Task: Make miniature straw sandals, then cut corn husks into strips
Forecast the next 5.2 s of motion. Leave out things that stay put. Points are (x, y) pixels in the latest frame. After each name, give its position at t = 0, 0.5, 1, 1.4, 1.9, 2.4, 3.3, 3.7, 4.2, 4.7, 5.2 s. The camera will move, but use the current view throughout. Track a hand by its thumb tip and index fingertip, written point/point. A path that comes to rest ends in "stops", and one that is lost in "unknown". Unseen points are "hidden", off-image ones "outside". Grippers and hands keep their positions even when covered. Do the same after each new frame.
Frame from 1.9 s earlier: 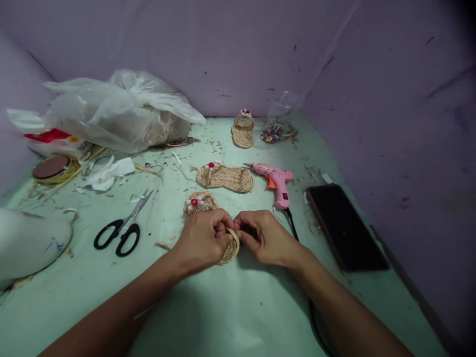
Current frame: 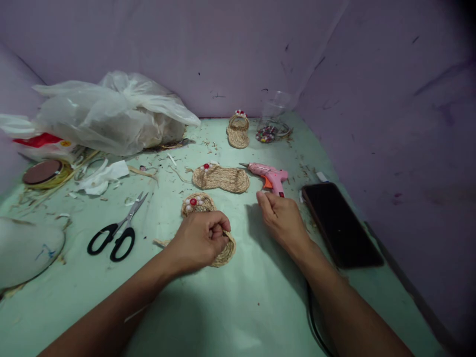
miniature straw sandal with red bead: (210, 230) (209, 230) (209, 229) (210, 228) (209, 230) (209, 230) (208, 231) (207, 231) (205, 232) (194, 228) (190, 226)
left hand: (224, 239)/(226, 238) (224, 238)/(227, 237) (221, 228)/(223, 236) (218, 233)/(227, 236) (221, 238)/(222, 237) (220, 241)/(222, 249) (221, 238)/(225, 242) (200, 252)/(203, 252) (188, 257)/(192, 259) (181, 242)/(185, 243) (184, 244)/(185, 245)
right hand: (258, 198)/(264, 214) (231, 235)/(227, 237) (233, 235)/(230, 237) (238, 234)/(231, 238) (232, 238)/(228, 241) (233, 238)/(228, 240) (246, 235)/(238, 236) (244, 235)/(231, 232) (237, 235)/(227, 238) (218, 233)/(219, 246) (210, 238)/(217, 237)

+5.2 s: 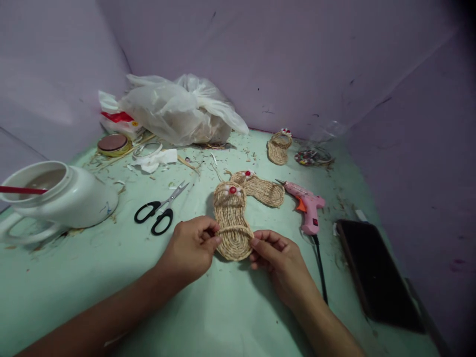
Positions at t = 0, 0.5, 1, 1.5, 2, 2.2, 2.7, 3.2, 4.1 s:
left hand: (220, 238)/(219, 239) (210, 239)/(213, 247) (218, 237)/(218, 240) (218, 241)/(219, 241) (214, 246)/(219, 248) (214, 245)/(220, 248) (212, 248)/(221, 251) (218, 246)/(218, 248) (216, 246)/(222, 250)
right hand: (248, 240)/(251, 241) (249, 240)/(251, 241) (245, 242)/(248, 244) (245, 251)/(249, 249) (246, 248)/(244, 237) (249, 248)/(245, 237) (248, 252)/(251, 249) (248, 245)/(245, 237) (251, 243)/(245, 237)

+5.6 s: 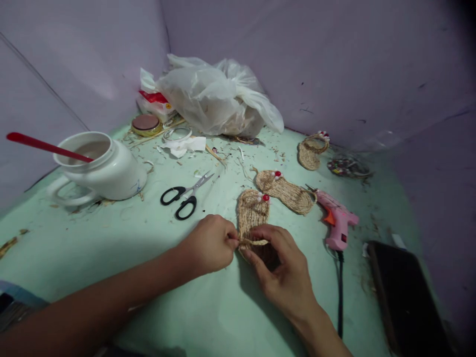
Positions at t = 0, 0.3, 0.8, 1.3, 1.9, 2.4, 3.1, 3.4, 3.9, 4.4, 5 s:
miniature straw sandal with red bead: (253, 226) (260, 225) (260, 231) (271, 232) (275, 233) (268, 231) (252, 252) stops
left hand: (234, 243)/(234, 251) (243, 240)/(243, 244) (246, 237)/(242, 239) (260, 266)/(256, 252) (253, 237)/(247, 233) (252, 234)/(243, 232) (234, 240)/(233, 246) (226, 260)/(220, 269) (228, 263)/(226, 270) (227, 261)/(225, 270) (228, 258)/(222, 259)
right hand: (250, 252)/(252, 238) (252, 253)/(259, 229) (255, 266)/(266, 234) (269, 249)/(264, 247) (265, 231)/(258, 233) (268, 234)/(263, 241) (252, 244)/(248, 250) (257, 243)/(254, 248) (253, 248)/(251, 254) stops

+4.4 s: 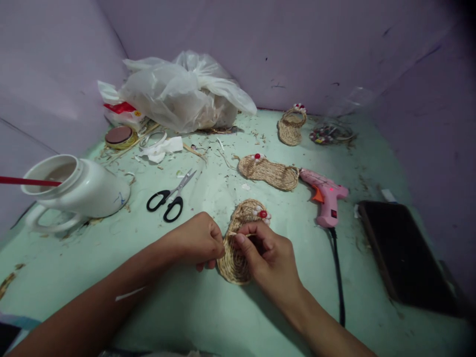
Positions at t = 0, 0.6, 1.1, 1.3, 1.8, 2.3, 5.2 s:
miniature straw sandal with red bead: (239, 241) (241, 242) (241, 240) (243, 239) (265, 246) (262, 239) (255, 244)
black-handled scissors: (172, 196) (172, 196) (172, 196) (172, 196) (172, 196) (173, 191) (213, 245)
left hand: (217, 253)/(217, 261) (220, 249)/(213, 251) (217, 246)/(218, 249) (218, 244)/(218, 248) (238, 221)/(245, 229) (172, 202)/(173, 201) (213, 257)/(217, 254)
right hand: (240, 236)/(238, 241) (240, 238)/(237, 243) (238, 239)/(236, 245) (236, 250)/(233, 241) (259, 217)/(257, 220) (257, 221)/(252, 222) (258, 218)/(254, 223)

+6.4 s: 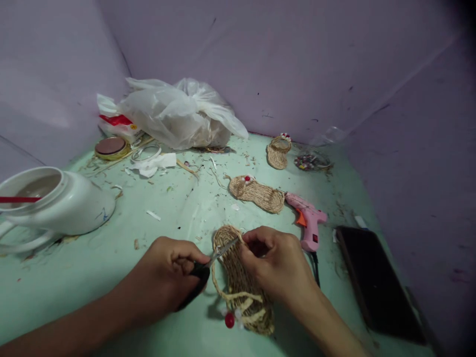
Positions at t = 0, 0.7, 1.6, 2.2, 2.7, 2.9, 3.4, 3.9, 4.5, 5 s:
miniature straw sandal with red bead: (241, 279) (246, 270) (225, 287) (224, 307) (224, 304) (225, 305) (226, 310) (229, 309) (225, 307) (224, 305)
black-handled scissors: (205, 267) (208, 267) (167, 216) stops
left hand: (207, 281)/(210, 277) (201, 286)/(212, 289) (233, 243)/(229, 241) (226, 261)/(228, 263) (223, 259)/(227, 259) (221, 260)/(226, 263) (222, 264)/(225, 265) (227, 288)/(236, 294) (216, 285)/(219, 302) (215, 267)/(220, 276)
right hand: (245, 245)/(240, 248) (247, 237)/(246, 241) (231, 250)/(236, 251) (235, 269)/(236, 267) (234, 267)/(234, 265) (233, 268)/(234, 263) (235, 273)/(235, 267) (233, 270)/(234, 267) (236, 269)/(238, 264) (233, 270)/(226, 257)

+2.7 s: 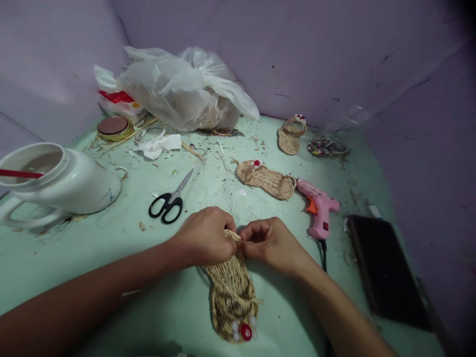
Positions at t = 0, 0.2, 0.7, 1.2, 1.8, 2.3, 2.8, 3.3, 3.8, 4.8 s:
miniature straw sandal with red bead: (231, 284) (231, 285) (233, 290) (235, 289) (233, 287) (230, 285) (223, 287) (219, 288) stops
left hand: (230, 242)/(233, 242) (228, 243)/(232, 246) (228, 247)/(231, 248) (236, 270)/(244, 276) (225, 266)/(227, 283) (222, 249)/(226, 259) (216, 230)/(227, 228) (230, 249)/(230, 236) (227, 251)/(231, 240) (224, 248)/(226, 237)
right hand: (241, 250)/(241, 248) (239, 251)/(240, 246) (241, 256)/(241, 250) (239, 253)/(241, 250) (243, 252)/(245, 248) (240, 253)/(233, 241) (231, 252)/(233, 246) (230, 260)/(234, 249) (231, 255)/(235, 254) (231, 252)/(244, 240)

